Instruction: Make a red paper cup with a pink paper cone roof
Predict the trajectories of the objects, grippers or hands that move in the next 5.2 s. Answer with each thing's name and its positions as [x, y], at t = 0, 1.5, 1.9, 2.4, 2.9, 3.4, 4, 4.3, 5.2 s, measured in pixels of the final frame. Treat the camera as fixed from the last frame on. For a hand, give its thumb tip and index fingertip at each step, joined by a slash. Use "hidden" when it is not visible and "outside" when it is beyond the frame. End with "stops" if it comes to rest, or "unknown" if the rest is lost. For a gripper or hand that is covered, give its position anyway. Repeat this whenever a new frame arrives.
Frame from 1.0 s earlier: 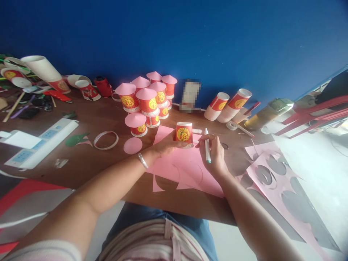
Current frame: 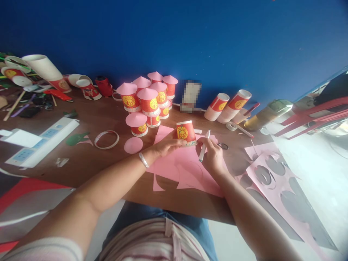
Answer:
red paper cup with gold emblem: [185, 132] hidden [186, 137] stops
white pen with teal end: [204, 146] [207, 162] [205, 157] [202, 160] [205, 157] [206, 156] [206, 156] [207, 156] [208, 161]
right hand: [200, 144]/[197, 144] [198, 149]/[193, 142] [195, 149]/[192, 150] [196, 153]/[189, 150] [197, 150]/[192, 147] [199, 148]/[193, 144] [199, 148]/[193, 145] [200, 148]/[194, 144] [198, 149]/[194, 148]

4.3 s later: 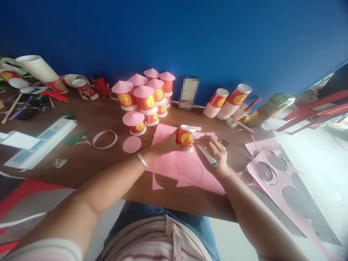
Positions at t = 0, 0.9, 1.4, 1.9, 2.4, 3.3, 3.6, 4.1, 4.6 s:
white pen with teal end: [206, 153] [207, 159] [201, 158] [203, 156] [201, 158] [199, 162] [200, 161] stops
right hand: [198, 145]/[192, 141] [196, 147]/[192, 146] [196, 149]/[190, 148] [197, 146]/[193, 145] [196, 148]/[191, 148] [196, 151]/[188, 149] stops

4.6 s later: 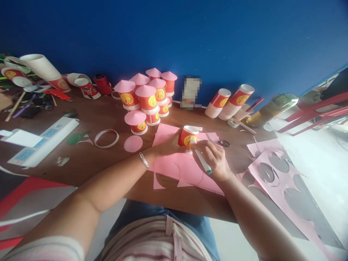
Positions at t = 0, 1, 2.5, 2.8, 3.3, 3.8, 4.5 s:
left hand: [196, 154]/[195, 134] [196, 151]/[194, 133] [195, 148]/[193, 134] stops

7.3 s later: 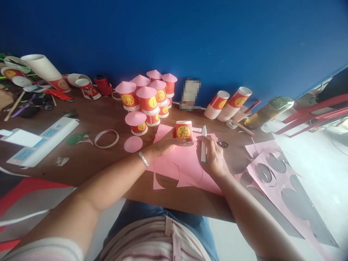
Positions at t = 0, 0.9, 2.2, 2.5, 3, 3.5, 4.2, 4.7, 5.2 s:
red paper cup with gold emblem: [184, 132] [184, 133] [180, 138] [179, 134] [182, 147] stops
white pen with teal end: [203, 146] [197, 151] [197, 146] [199, 140] [205, 136] [200, 134] [192, 135] hidden hidden
left hand: [190, 141]/[190, 134] [191, 143]/[191, 136] [178, 133]/[189, 131] [180, 132]/[185, 125] [179, 125]/[184, 125] [175, 139]/[177, 134] [175, 134]/[178, 135] [179, 135]/[180, 136] [183, 138]/[184, 139]
right hand: [201, 146]/[196, 138] [200, 149]/[189, 144] [194, 144]/[191, 137] [195, 143]/[195, 129] [203, 139]/[202, 126] [199, 136]/[198, 135] [195, 142]/[189, 139] [195, 143]/[189, 142] [196, 144]/[189, 143]

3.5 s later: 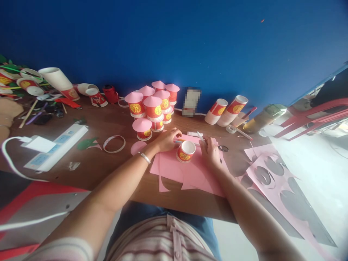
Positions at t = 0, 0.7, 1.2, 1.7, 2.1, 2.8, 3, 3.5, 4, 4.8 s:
white pen with teal end: [202, 139] [195, 140] hidden hidden hidden hidden hidden hidden hidden [192, 140]
left hand: [179, 143]/[180, 139] [178, 139]/[181, 139] [182, 139]/[183, 140] [186, 142]/[187, 144] [185, 142]/[188, 141] [181, 140]/[184, 141] [181, 141]/[183, 142] [169, 145]/[173, 146] [154, 156]/[156, 148] [173, 143]/[176, 143]
right hand: [201, 141]/[200, 140] [197, 146]/[191, 143] [197, 147]/[191, 146] [198, 148]/[191, 147] [198, 147]/[191, 148] [199, 144]/[198, 141] [198, 144]/[197, 140] [199, 144]/[194, 140] [199, 144]/[194, 140] [232, 134]/[230, 133]

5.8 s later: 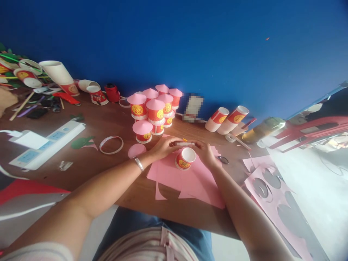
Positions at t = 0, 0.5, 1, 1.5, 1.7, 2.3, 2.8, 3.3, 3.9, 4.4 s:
small white glue tube: [186, 144] [197, 139] [195, 140] [197, 140] [194, 145] [206, 145] [202, 143] [202, 146] [213, 148] [204, 155]
left hand: [183, 147]/[185, 141] [180, 145]/[181, 141] [177, 151]/[181, 141] [187, 151]/[187, 137] [189, 148]/[189, 142] [208, 147]/[203, 143] [203, 145]/[199, 142] [203, 149]/[199, 146] [188, 165]/[189, 139] [189, 167]/[189, 153]
right hand: [189, 145]/[185, 143] [202, 138]/[199, 140] [201, 140]/[198, 140] [203, 143]/[199, 138] [201, 148]/[198, 140] [218, 144]/[209, 142] [209, 145]/[205, 145] [210, 142]/[203, 156] [219, 145]/[218, 148] [206, 154]/[207, 153]

